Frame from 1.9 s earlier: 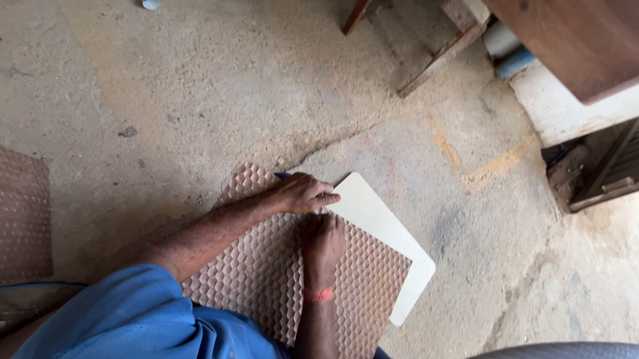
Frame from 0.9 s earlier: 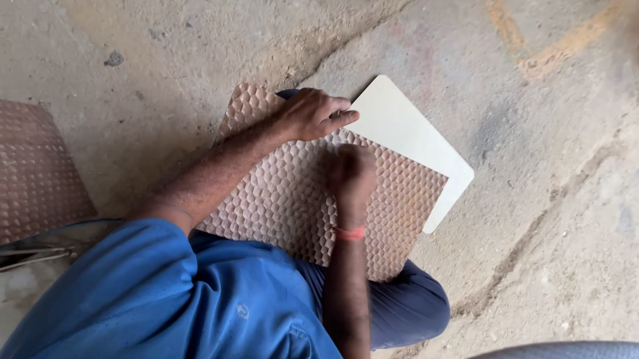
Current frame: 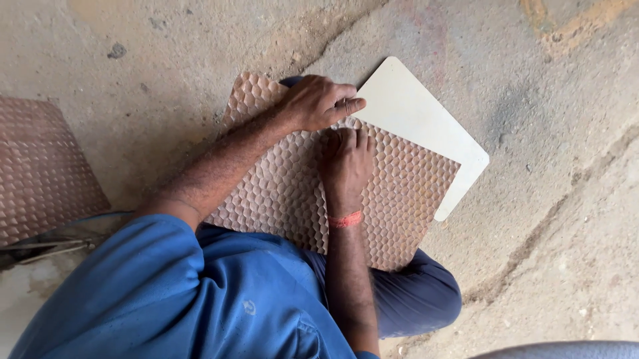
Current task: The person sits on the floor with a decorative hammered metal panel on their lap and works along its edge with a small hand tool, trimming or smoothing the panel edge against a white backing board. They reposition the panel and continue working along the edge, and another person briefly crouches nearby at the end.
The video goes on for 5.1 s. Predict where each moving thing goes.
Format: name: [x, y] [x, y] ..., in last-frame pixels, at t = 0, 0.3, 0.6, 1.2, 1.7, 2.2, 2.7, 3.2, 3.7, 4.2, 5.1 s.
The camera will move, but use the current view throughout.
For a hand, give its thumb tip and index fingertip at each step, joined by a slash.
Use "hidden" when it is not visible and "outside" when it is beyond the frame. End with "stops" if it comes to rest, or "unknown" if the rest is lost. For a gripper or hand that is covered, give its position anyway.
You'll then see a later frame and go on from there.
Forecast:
brown honeycomb-textured panel: [326, 173] [325, 173] [327, 173] [325, 189] [320, 201] stops
left hand: [362, 108]/[352, 100] [362, 107]/[352, 102] [361, 107]/[351, 101] [364, 117]/[352, 112] stops

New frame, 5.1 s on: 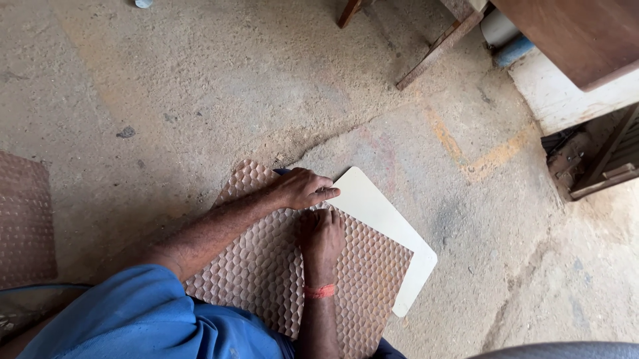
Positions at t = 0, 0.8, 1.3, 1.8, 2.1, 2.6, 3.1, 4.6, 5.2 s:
brown honeycomb-textured panel: [295, 261] [295, 258] [296, 260] [295, 259] [295, 245] [301, 242] [297, 251] [289, 254] [282, 274]
left hand: [337, 195]/[328, 191] [336, 194]/[329, 188] [336, 195]/[329, 188] [335, 196]/[328, 189] [336, 190]/[331, 181] [334, 192]/[320, 191] [333, 195]/[328, 188] [321, 186]/[316, 181] [327, 206]/[322, 200]
right hand: [303, 215]/[315, 217] [305, 214]/[317, 214] [306, 217]/[315, 220] [305, 217]/[316, 219] [306, 216]/[319, 213] [325, 223]/[328, 220] [301, 222]/[306, 221] [300, 221]/[304, 213] [296, 231]/[303, 228]

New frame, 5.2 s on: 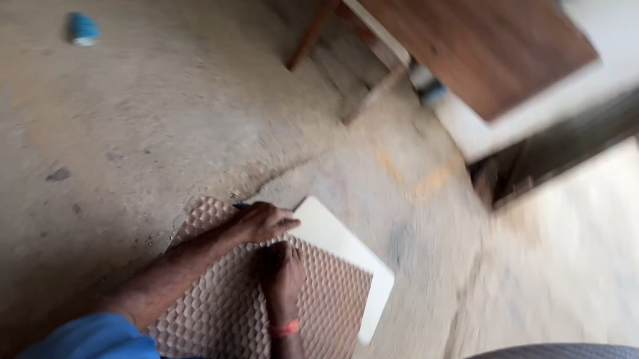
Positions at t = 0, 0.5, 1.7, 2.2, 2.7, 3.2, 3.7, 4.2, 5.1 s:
brown honeycomb-textured panel: [257, 297] [257, 295] [277, 289] [268, 270] [272, 261] stops
small dark smoothing tool: hidden [280, 256] hidden hidden [389, 313] [381, 319] [380, 314] [382, 305] [379, 310]
left hand: [297, 225]/[292, 220] [298, 223]/[291, 216] [298, 243]/[302, 222] [293, 228]/[305, 213] [358, 127]/[364, 95] outside/[616, 350] outside outside outside
right hand: [268, 253]/[275, 249] [271, 258]/[276, 254] outside unknown

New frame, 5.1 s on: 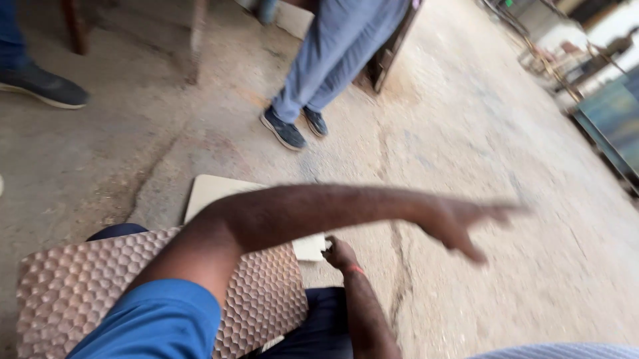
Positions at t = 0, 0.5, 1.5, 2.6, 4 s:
brown honeycomb-textured panel: [168, 299] [168, 299] [199, 332] [197, 328] [210, 324]
small dark smoothing tool: [326, 251] [342, 249] [371, 245] hidden hidden
left hand: [481, 266]/[532, 208] [539, 275]/[611, 214] [162, 289]/[150, 245] [169, 292]/[160, 264] [175, 289]/[167, 265]
right hand: [322, 251]/[326, 238] [325, 248]/[326, 232] [370, 242]/[373, 236] [187, 300]/[178, 294] [179, 304]/[185, 296]

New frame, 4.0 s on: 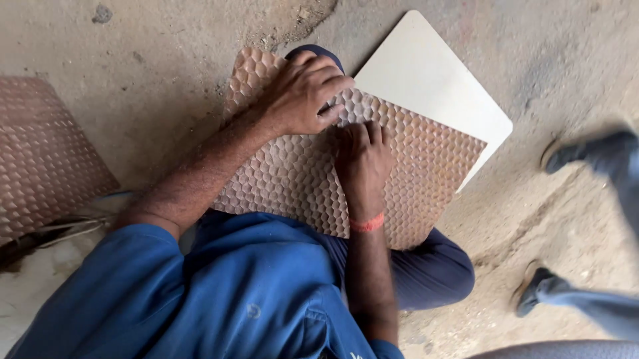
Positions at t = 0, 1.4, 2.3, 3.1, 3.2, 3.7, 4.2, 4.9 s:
brown honeycomb-textured panel: [339, 155] [306, 150] [304, 146] [309, 146] [306, 147] [306, 146] [301, 144] [324, 150]
left hand: [339, 108]/[347, 78] [343, 97]/[356, 80] [338, 92]/[351, 75] [337, 88]/[350, 70] [337, 88]/[349, 71] [338, 92]/[350, 75] [335, 91]/[347, 73] [321, 91]/[328, 76]
right hand: [337, 133]/[346, 129] [339, 132]/[345, 116] [335, 132]/[347, 113] [333, 129]/[345, 111] [330, 130]/[342, 112] [331, 132]/[346, 113] [328, 130]/[342, 112] [346, 130]/[347, 128]

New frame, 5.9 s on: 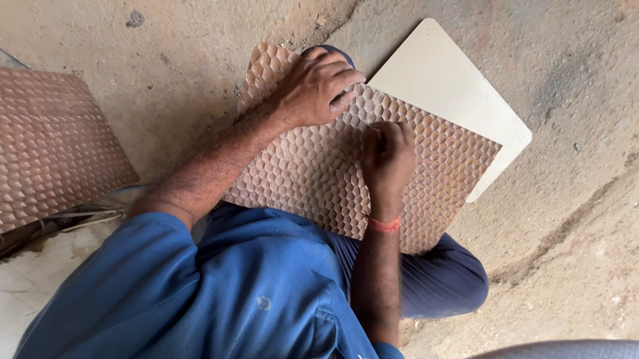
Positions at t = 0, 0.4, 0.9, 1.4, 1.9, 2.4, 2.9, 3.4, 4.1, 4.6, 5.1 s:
small dark smoothing tool: [379, 141] [368, 151] hidden hidden hidden hidden hidden hidden [360, 135] hidden hidden
left hand: [350, 95]/[358, 76] [353, 124]/[366, 79] [353, 119]/[366, 86] [353, 114]/[367, 82] [353, 117]/[364, 86] [352, 111]/[363, 82] stops
right hand: [369, 128]/[374, 128] [358, 141]/[364, 138] [352, 132]/[359, 131] [347, 137]/[354, 136] [349, 133]/[358, 130] [345, 144]/[354, 136] [349, 133]/[358, 130] [343, 134]/[355, 132] [356, 132]/[363, 127] [344, 136]/[352, 132] [344, 128]/[352, 126]

